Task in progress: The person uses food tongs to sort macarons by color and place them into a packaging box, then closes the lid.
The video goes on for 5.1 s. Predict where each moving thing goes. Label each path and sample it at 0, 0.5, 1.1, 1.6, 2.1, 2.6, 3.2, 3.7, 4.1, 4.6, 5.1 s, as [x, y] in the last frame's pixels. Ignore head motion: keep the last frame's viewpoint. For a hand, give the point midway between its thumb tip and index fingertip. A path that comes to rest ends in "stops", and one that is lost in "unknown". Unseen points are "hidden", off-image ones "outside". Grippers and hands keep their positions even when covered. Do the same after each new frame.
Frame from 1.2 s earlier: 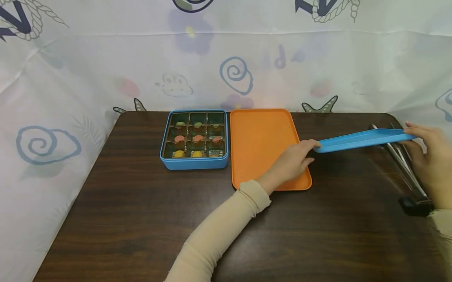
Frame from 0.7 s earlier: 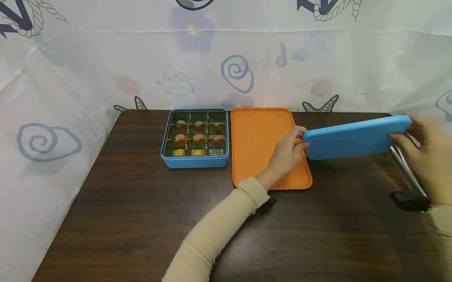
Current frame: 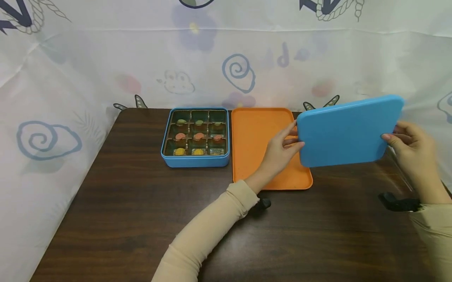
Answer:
blue square lid: [347, 132] [312, 124] [266, 114] [240, 114] [215, 118] [200, 122] [197, 129] stops
left hand: [294, 131] [264, 121] [223, 112] [199, 110] [176, 113] [163, 119] [159, 123] [163, 124] [166, 125] unknown
right hand: [378, 127] [343, 119] [296, 110] [268, 112] [239, 120] [224, 127] [219, 132] stops

